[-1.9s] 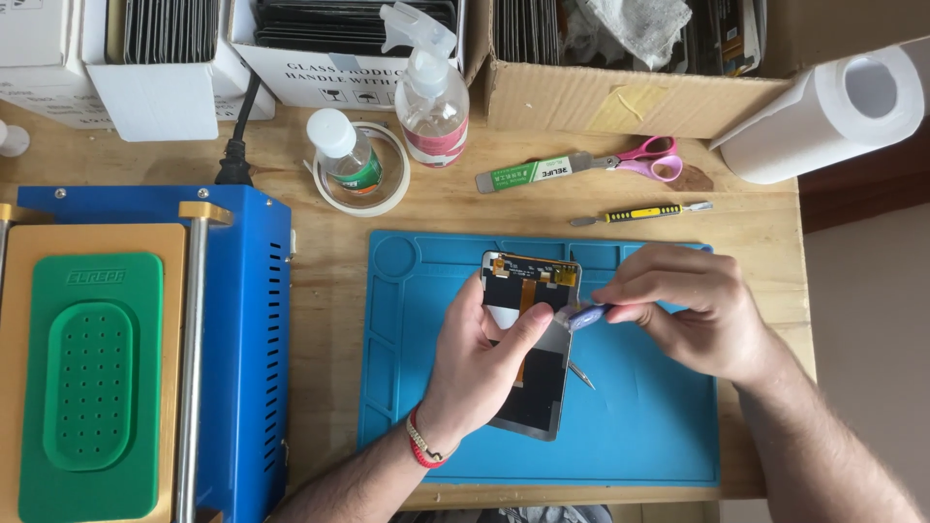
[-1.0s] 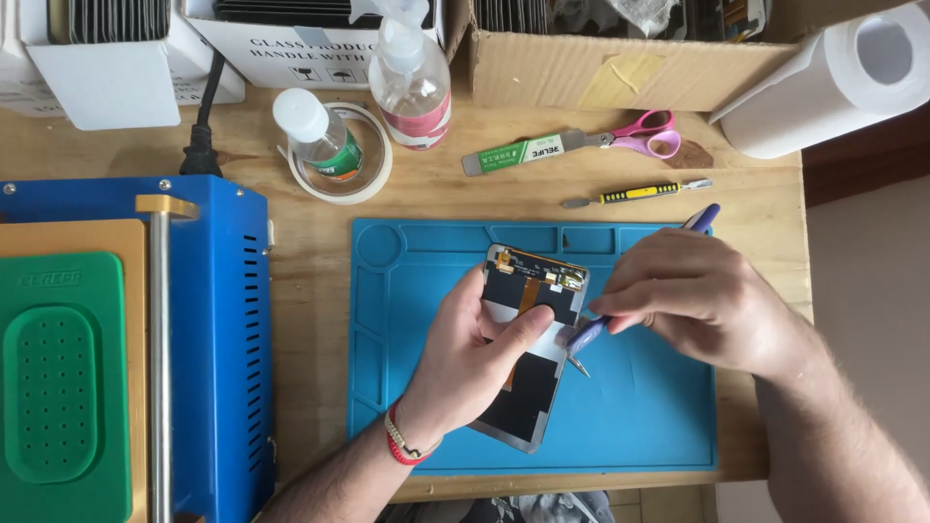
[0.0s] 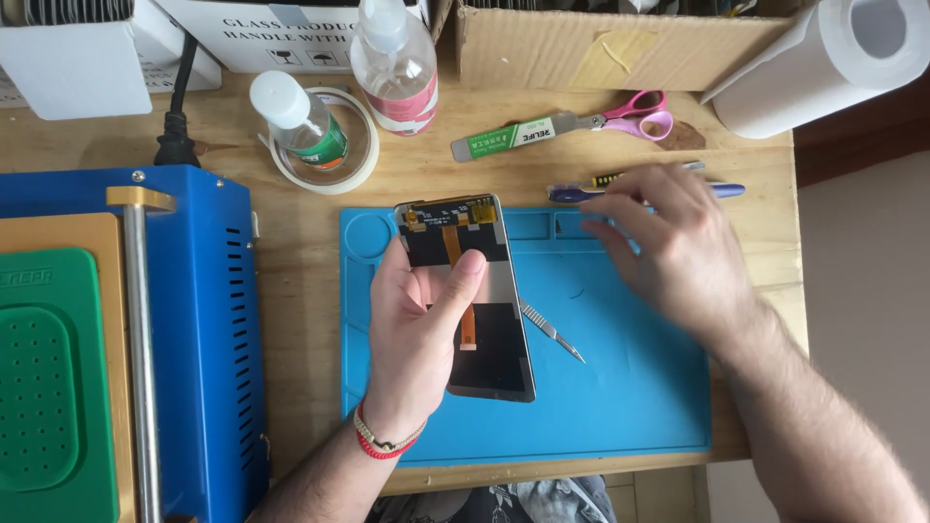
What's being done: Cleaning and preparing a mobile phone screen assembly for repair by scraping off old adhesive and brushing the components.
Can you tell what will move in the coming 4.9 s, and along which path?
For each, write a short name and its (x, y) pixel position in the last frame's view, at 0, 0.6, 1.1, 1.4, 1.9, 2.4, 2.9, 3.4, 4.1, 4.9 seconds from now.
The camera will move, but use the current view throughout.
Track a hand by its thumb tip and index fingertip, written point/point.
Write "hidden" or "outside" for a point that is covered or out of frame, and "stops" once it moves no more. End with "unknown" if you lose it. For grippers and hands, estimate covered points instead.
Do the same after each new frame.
phone screen assembly with orange flex cable: (468, 298) (483, 308) (481, 308) (485, 311) (506, 335) (525, 329) (523, 343) (524, 356) (538, 335) (526, 331)
metal scalpel: (535, 318) (543, 320) (550, 322) (571, 263) (602, 281) (686, 250) (676, 241) (686, 238) (757, 291) (745, 294)
left hand: (480, 258)/(460, 241) (501, 269)/(480, 247) (499, 270)/(474, 255) (498, 273)/(478, 256) (514, 287)/(517, 261) (548, 306)/(535, 268) (539, 300)/(539, 274) (538, 307)/(550, 287) (565, 309)/(548, 278) (553, 300)/(533, 281)
right hand: (582, 226)/(584, 216) (554, 330)/(553, 322) (557, 318)/(564, 322) (612, 272)/(575, 260) (578, 327)/(566, 323) (648, 267)/(608, 290) (693, 235)/(648, 265) (642, 296)/(640, 273) (636, 301)/(658, 292) (613, 306)/(636, 299)

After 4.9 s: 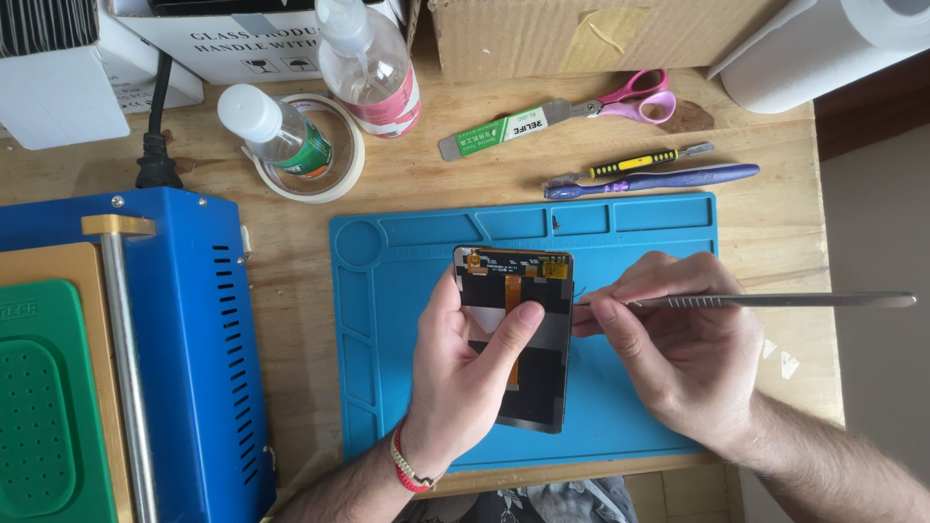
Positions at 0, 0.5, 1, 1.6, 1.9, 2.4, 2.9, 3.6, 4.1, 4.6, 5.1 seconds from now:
phone screen assembly with orange flex cable: (513, 338) (502, 332) (491, 321) (479, 311) (452, 296) (488, 294) (622, 342) (560, 430) (517, 381) (526, 395) (526, 389)
metal scalpel: (734, 301) (709, 296) (678, 294) (668, 300) (639, 317) (669, 267) (745, 202) (686, 225) (634, 287) (713, 246) (726, 266)
left hand: (539, 306)/(520, 284) (523, 295)/(508, 273) (506, 281)/(494, 261) (486, 271)/(478, 250) (448, 253)/(438, 235) (457, 280)/(464, 264) (372, 263)/(501, 301) (598, 354)/(546, 307) (510, 283)/(500, 273) (558, 317)/(539, 298) (558, 322)/(539, 311)
right hand: (601, 310)/(625, 302) (586, 322)/(605, 309) (570, 328)/(588, 315) (562, 337)/(574, 323) (549, 366)/(551, 357) (600, 324)/(597, 324) (691, 252)/(695, 268) (605, 237)/(607, 236) (600, 341)/(594, 338) (617, 286)/(624, 277) (606, 307)/(621, 294)

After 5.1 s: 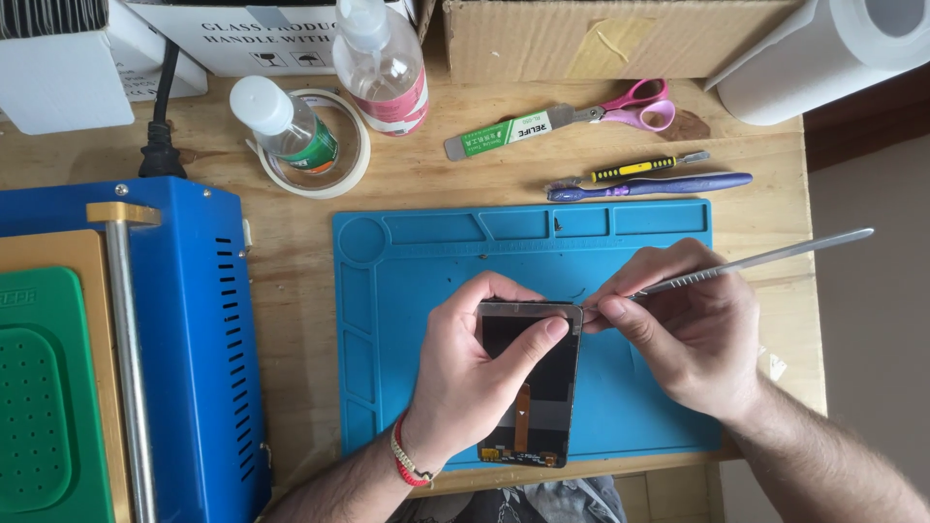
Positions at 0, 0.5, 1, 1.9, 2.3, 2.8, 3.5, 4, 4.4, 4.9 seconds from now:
phone screen assembly with orange flex cable: (529, 386) (526, 383) (529, 379) (529, 403) (527, 398) (534, 372) (546, 410) (542, 396) (540, 383) (525, 387)
metal scalpel: (724, 269) (717, 265) (664, 308) (683, 300) (734, 295) (724, 284) (794, 365) (762, 302) (762, 308) (755, 297)
left hand: (561, 321)/(542, 310) (558, 317)/(538, 310) (564, 324)/(541, 315) (574, 349)/(551, 335) (573, 341)/(546, 333) (575, 357)/(554, 344) (598, 428)/(575, 405) (584, 380)/(563, 359) (582, 367)/(560, 353) (567, 342)/(541, 333)
right hand: (607, 307)/(623, 295) (604, 299)/(615, 291) (618, 300)/(585, 298) (599, 287)/(617, 283) (669, 280)/(625, 241) (625, 293)/(616, 289) (688, 395)/(677, 385) (657, 356)/(655, 339) (649, 350)/(645, 341) (654, 334)/(652, 318)

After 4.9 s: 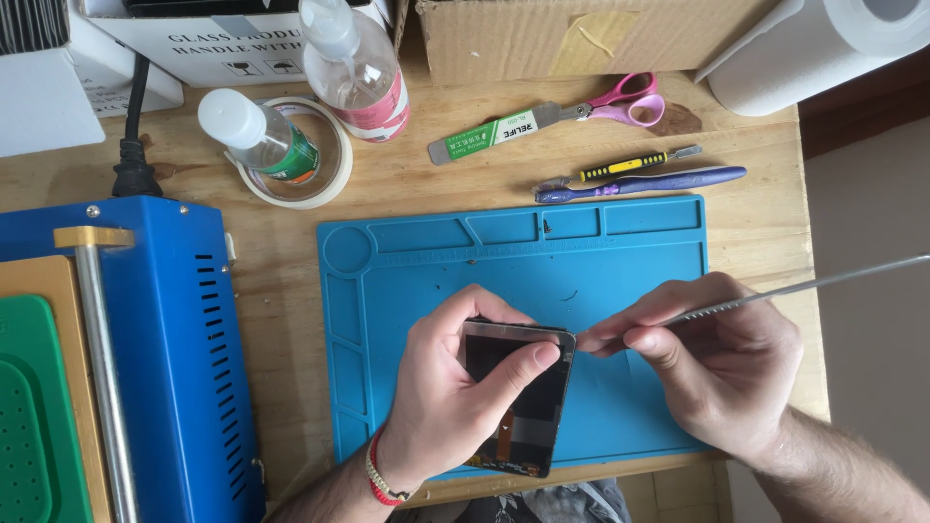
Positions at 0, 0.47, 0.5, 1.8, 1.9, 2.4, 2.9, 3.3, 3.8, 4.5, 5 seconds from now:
metal scalpel: (748, 301) (731, 288) (730, 288) (709, 268) (711, 266) (703, 263) (683, 266) (671, 260) (661, 253) (636, 291) (613, 332)
left hand: (556, 350)/(530, 341) (556, 339)/(533, 335) (556, 339)/(533, 335) (562, 343)/(535, 339) (561, 344)/(535, 339) (562, 346)/(535, 342) (561, 344)/(535, 338) (559, 338)/(535, 333) (558, 337)/(533, 334) (551, 330)/(524, 327) (534, 315)/(509, 312)
right hand: (645, 341)/(643, 324) (628, 322)/(628, 314) (628, 321)/(627, 313) (615, 314)/(621, 312) (616, 313)/(622, 310) (613, 315)/(619, 311) (602, 325)/(607, 318) (596, 322)/(599, 313) (591, 319)/(595, 309) (571, 363)/(574, 359) (558, 395)/(564, 396)

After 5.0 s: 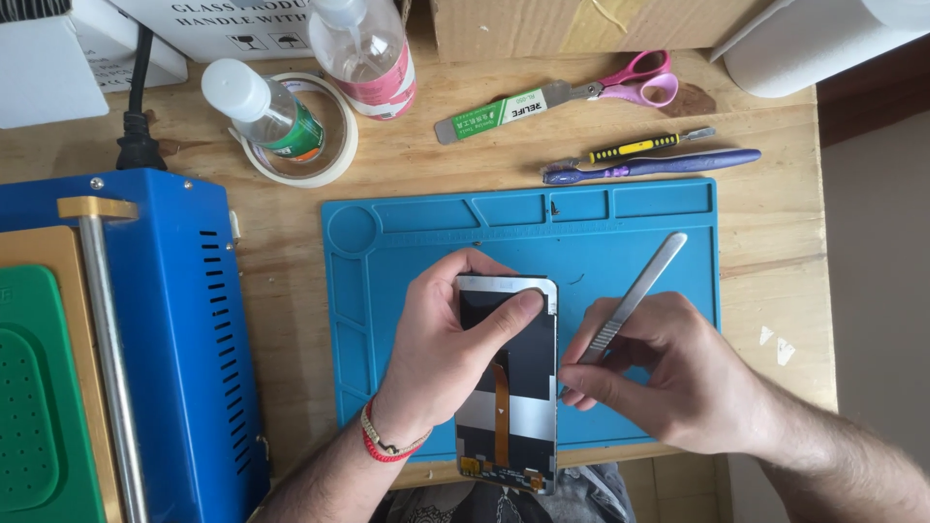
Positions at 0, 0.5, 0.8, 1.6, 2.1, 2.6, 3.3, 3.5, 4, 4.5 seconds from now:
phone screen assembly with orange flex cable: (506, 384) (502, 380) (496, 369) (538, 272) (523, 277) (533, 286) (528, 287) (517, 279) (496, 268) (443, 224)
metal scalpel: (622, 315) (603, 335) (600, 338) (645, 273) (711, 231) (693, 238) (675, 251) (623, 299) (648, 277) (691, 237)
left hand: (541, 297)/(515, 294) (533, 290)/(509, 289) (521, 280)/(500, 278) (516, 279)/(504, 217) (538, 291)/(539, 247) (547, 300)/(543, 268) (538, 292)/(534, 269) (532, 284)/(531, 262) (508, 269)/(508, 245) (516, 281)/(448, 202)
right hand: (564, 378)/(570, 379) (556, 391)/(562, 391) (553, 393)/(559, 394) (562, 316)/(566, 306) (627, 288)/(628, 276) (599, 301)/(609, 286) (582, 319)/(592, 313) (556, 365)/(562, 359) (578, 336)/(585, 329) (588, 292)/(608, 273)

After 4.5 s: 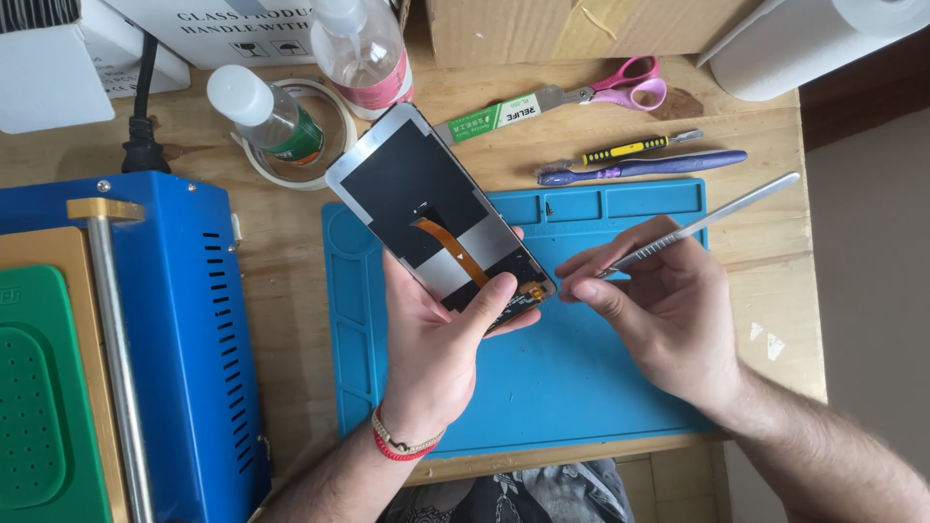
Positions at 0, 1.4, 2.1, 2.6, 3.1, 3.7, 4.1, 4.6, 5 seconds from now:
phone screen assembly with orange flex cable: (440, 225) (539, 350) (546, 399) (546, 400) (538, 402) (540, 405) (543, 403) stops
metal scalpel: (679, 234) (754, 194) (701, 215) (685, 249) (678, 255) (682, 251) stops
left hand: (512, 279)/(445, 204) (511, 326)/(558, 270) (581, 354)/(590, 356) (582, 361)/(583, 371) (579, 359)/(565, 381) (578, 359)/(555, 388) (579, 361)/(565, 385) (579, 360)/(577, 373) (576, 359)/(562, 381)
right hand: (582, 289)/(600, 271) (636, 266)/(658, 248) (618, 298)/(622, 283) (599, 326)/(599, 315) (590, 324)/(588, 322) (594, 326)/(595, 321) (597, 328)/(603, 321) stops

